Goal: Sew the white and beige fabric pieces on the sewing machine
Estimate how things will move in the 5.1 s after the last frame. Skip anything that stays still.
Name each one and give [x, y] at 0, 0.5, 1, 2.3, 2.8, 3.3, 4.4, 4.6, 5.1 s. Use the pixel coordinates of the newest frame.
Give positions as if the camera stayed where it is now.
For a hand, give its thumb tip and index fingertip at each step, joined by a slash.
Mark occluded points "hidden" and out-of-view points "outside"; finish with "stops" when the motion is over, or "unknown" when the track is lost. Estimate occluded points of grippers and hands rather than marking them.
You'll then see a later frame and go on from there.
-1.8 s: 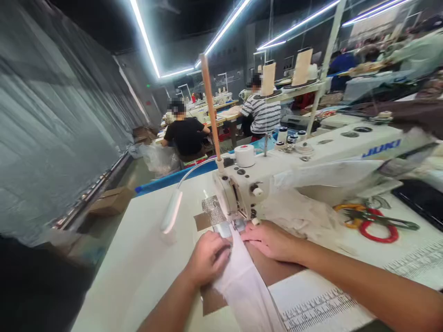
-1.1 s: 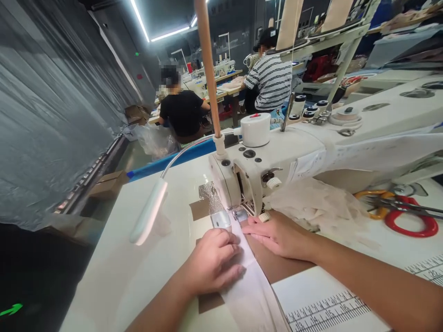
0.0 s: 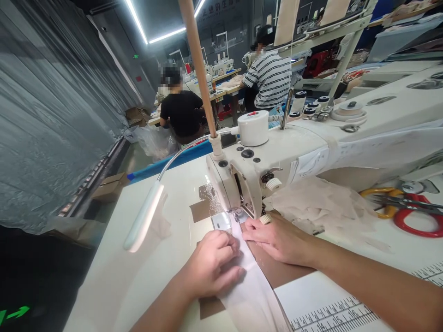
sheer pale pink-white fabric piece: [248, 286] [245, 278] [244, 277] [244, 275] [245, 275] [245, 275] [247, 280] [245, 273] [246, 279]
left hand: [243, 270]/[246, 259] [234, 244]/[245, 238] [239, 244]/[245, 233] [238, 249]/[242, 233] [240, 253]/[241, 236] [239, 253]/[242, 236] [240, 261]/[243, 236] [242, 267]/[242, 239] [244, 268]/[242, 238]
right hand: [258, 238]/[252, 247] [260, 235]/[246, 238] [256, 232]/[243, 237] [259, 231]/[249, 237] [255, 233]/[246, 237] [258, 232]/[247, 236] [257, 234]/[249, 238] [259, 236]/[244, 239] [255, 235]/[242, 236]

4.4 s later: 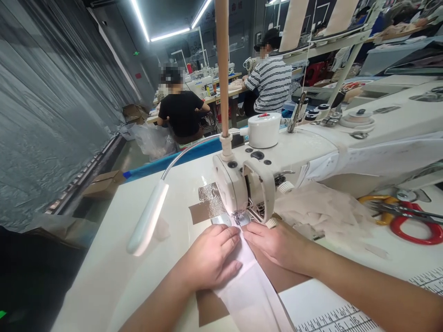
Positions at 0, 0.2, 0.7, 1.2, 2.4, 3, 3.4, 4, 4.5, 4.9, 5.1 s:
left hand: [241, 264]/[244, 239] [243, 271]/[243, 242] [245, 272]/[243, 240] [243, 269]/[244, 236] [235, 258]/[241, 232] [236, 257]/[243, 241] [235, 256]/[241, 250] [239, 256]/[246, 239] [240, 257]/[245, 238] [239, 257]/[246, 234] [238, 257]/[244, 234]
right hand: [258, 237]/[249, 241] [260, 239]/[244, 242] [256, 238]/[242, 238] [257, 237]/[246, 240] [257, 231]/[248, 238] [263, 240]/[248, 244] [262, 242]/[250, 250] [256, 234]/[247, 241] stops

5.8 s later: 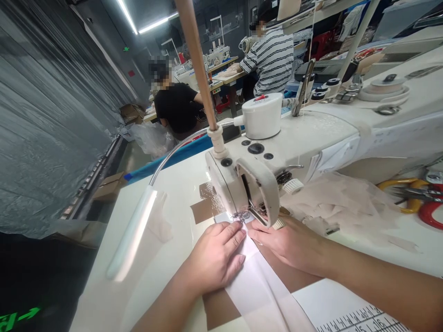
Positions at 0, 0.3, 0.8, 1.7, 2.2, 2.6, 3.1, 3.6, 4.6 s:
sheer pale pink-white fabric piece: [255, 281] [255, 280] [254, 280] [256, 278] [255, 275] [255, 274] [254, 274] [255, 274] [249, 274]
left hand: [244, 257]/[248, 233] [243, 256]/[247, 231] [242, 253]/[245, 229] [240, 255]/[251, 237] [239, 252]/[250, 239] [239, 251]/[251, 232] [237, 247]/[247, 228] [236, 249]/[250, 234] [229, 233]/[240, 225]
right hand: [265, 233]/[255, 239] [263, 232]/[253, 238] [260, 228]/[253, 235] [279, 246]/[275, 253] [267, 244]/[258, 248] [269, 247]/[258, 248] [265, 249]/[254, 243] [267, 248]/[251, 238] [262, 240]/[246, 236]

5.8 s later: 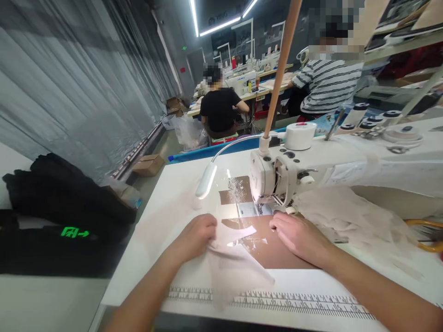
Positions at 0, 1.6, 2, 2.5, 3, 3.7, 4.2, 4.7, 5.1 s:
sheer pale pink-white fabric piece: [228, 258] [197, 274] [200, 276] [196, 282] [195, 289] [217, 281] [219, 276] [211, 276] [232, 311]
left hand: [206, 235]/[213, 242] [234, 284]/[234, 252] [238, 293]/[234, 256] [236, 302]/[225, 262] [239, 310]/[229, 267] [234, 301]/[233, 267] [238, 318]/[240, 278] [200, 317]/[204, 295] [158, 319]/[174, 308]
right hand: [282, 227]/[274, 232] [261, 289]/[241, 256] [279, 300]/[263, 262] [221, 320]/[202, 288] [267, 301]/[251, 266] [288, 307]/[271, 266] [283, 316]/[277, 270] [292, 321]/[275, 280] [317, 326]/outside

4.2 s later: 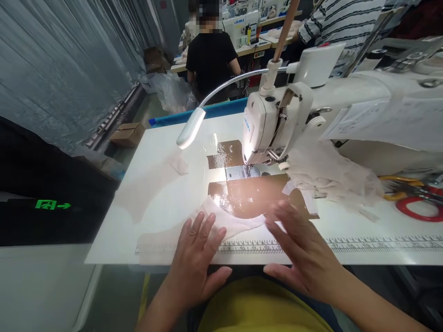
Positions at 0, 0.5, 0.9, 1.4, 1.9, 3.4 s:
sheer pale pink-white fabric piece: [204, 231] [197, 231] [215, 257] [211, 215] [213, 212] [156, 167]
left hand: [221, 261]/[224, 230] [186, 263]/[190, 246] [143, 270]/[159, 259] [174, 220]/[179, 209] [241, 232]/[245, 203] [124, 183]/[128, 184]
right hand: [261, 256]/[262, 220] [267, 258]/[257, 230] [292, 260]/[290, 270] [285, 202]/[277, 189] [269, 215]/[266, 197] [187, 132]/[187, 132]

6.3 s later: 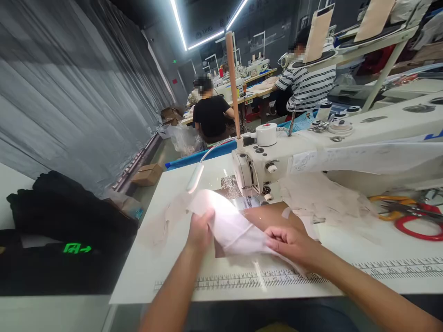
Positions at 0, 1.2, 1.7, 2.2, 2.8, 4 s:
sheer pale pink-white fabric piece: [232, 226] [240, 208] [244, 208] [244, 205] [240, 204] [239, 201]
left hand: [215, 210]/[209, 199] [244, 203]/[242, 196] unknown
right hand: [264, 243]/[266, 251] [262, 221]/[256, 222] [262, 222]/[256, 224] [266, 214]/[257, 217] stops

